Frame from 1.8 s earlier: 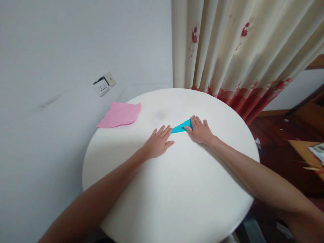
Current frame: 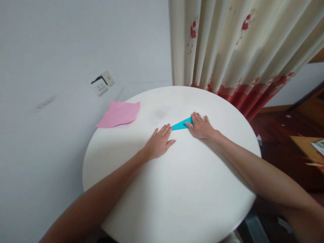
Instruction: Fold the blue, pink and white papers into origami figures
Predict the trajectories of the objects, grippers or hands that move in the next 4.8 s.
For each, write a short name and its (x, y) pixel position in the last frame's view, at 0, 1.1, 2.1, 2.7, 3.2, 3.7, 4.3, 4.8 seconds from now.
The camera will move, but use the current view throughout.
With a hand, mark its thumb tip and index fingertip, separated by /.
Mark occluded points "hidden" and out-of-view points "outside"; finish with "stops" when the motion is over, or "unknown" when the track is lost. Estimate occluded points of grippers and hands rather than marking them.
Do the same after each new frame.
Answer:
blue origami paper: (187, 124) (189, 123) (188, 124) (188, 126) (187, 131) (187, 133) (184, 130) (184, 126)
left hand: (174, 140)/(173, 128) (173, 139)/(173, 127) (170, 135)/(173, 130) (169, 135)/(171, 134) (169, 135)/(171, 135) (170, 135)/(171, 136) (170, 130)/(169, 130) (162, 123)/(162, 125)
right hand: (186, 123)/(191, 115) (173, 136)/(172, 125) (173, 136)/(171, 125) (175, 135)/(172, 132) (177, 135)/(174, 135) (177, 134)/(175, 135) (178, 128)/(177, 131) (180, 124)/(178, 127)

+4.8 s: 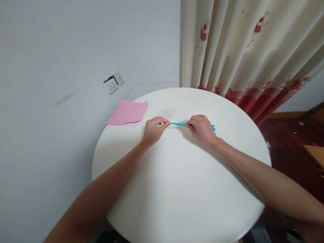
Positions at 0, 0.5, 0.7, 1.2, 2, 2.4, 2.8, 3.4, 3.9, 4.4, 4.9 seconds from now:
blue origami paper: (191, 126) (190, 129) (189, 129) (186, 119) (192, 116) (191, 115) (199, 112) (185, 119) (194, 125) (189, 116) (193, 118)
left hand: (170, 122)/(169, 124) (179, 130)/(179, 127) (178, 129)/(177, 131) (165, 121)/(166, 123) (183, 129)/(181, 135) (184, 134)/(183, 139) (184, 139)/(182, 144) (184, 135)/(183, 142) (188, 140)/(186, 147) (184, 132)/(184, 140) (185, 133)/(183, 139)
right hand: (187, 125)/(185, 127) (184, 128)/(183, 130) (183, 129)/(181, 131) (198, 113)/(197, 117) (182, 124)/(187, 133) (186, 121)/(191, 129) (193, 115)/(198, 122) (179, 127)/(182, 135) (206, 104)/(207, 110) (180, 125)/(182, 131) (182, 124)/(189, 130)

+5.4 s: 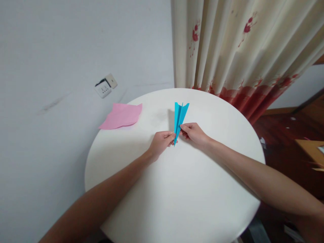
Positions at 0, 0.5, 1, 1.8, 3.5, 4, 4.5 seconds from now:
blue origami paper: (179, 119) (177, 127) (176, 126) (201, 102) (216, 100) stops
right hand: (178, 125)/(182, 134) (188, 129)/(190, 134) (188, 141)/(188, 143) (210, 114)/(210, 114) (224, 113)/(223, 113) (225, 113)/(224, 114) (204, 116)/(205, 117)

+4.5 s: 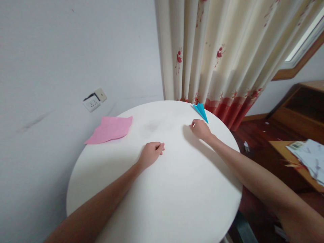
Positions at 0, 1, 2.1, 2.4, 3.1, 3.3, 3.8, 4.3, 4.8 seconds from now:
pink origami paper: (110, 129) (111, 131) (162, 147) (164, 140) (165, 140) (165, 140) (165, 134) (164, 135) (162, 130)
left hand: (164, 144)/(163, 153) (120, 143)/(123, 135) (170, 160)/(177, 156) (160, 147)/(164, 142) (152, 142)/(149, 133) (153, 143)/(148, 133) (149, 137)/(144, 131) (148, 135)/(145, 136) (144, 132)/(145, 130)
right hand: (192, 126)/(192, 127) (173, 140)/(174, 143) (174, 140)/(166, 139) (177, 138)/(178, 142) (182, 132)/(182, 126) (181, 133)/(181, 134) (179, 126)/(182, 129) (178, 126)/(180, 129) (179, 128)/(179, 127)

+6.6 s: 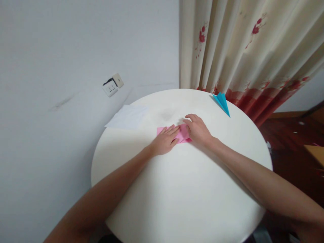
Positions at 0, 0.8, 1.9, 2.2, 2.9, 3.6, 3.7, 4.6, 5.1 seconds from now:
left hand: (178, 139)/(182, 130) (175, 137)/(176, 127) stops
right hand: (187, 127)/(182, 122) (178, 136)/(177, 125) (181, 133)/(180, 124) (183, 131)/(181, 124) (178, 135)/(178, 125) (178, 135)/(178, 125) unknown

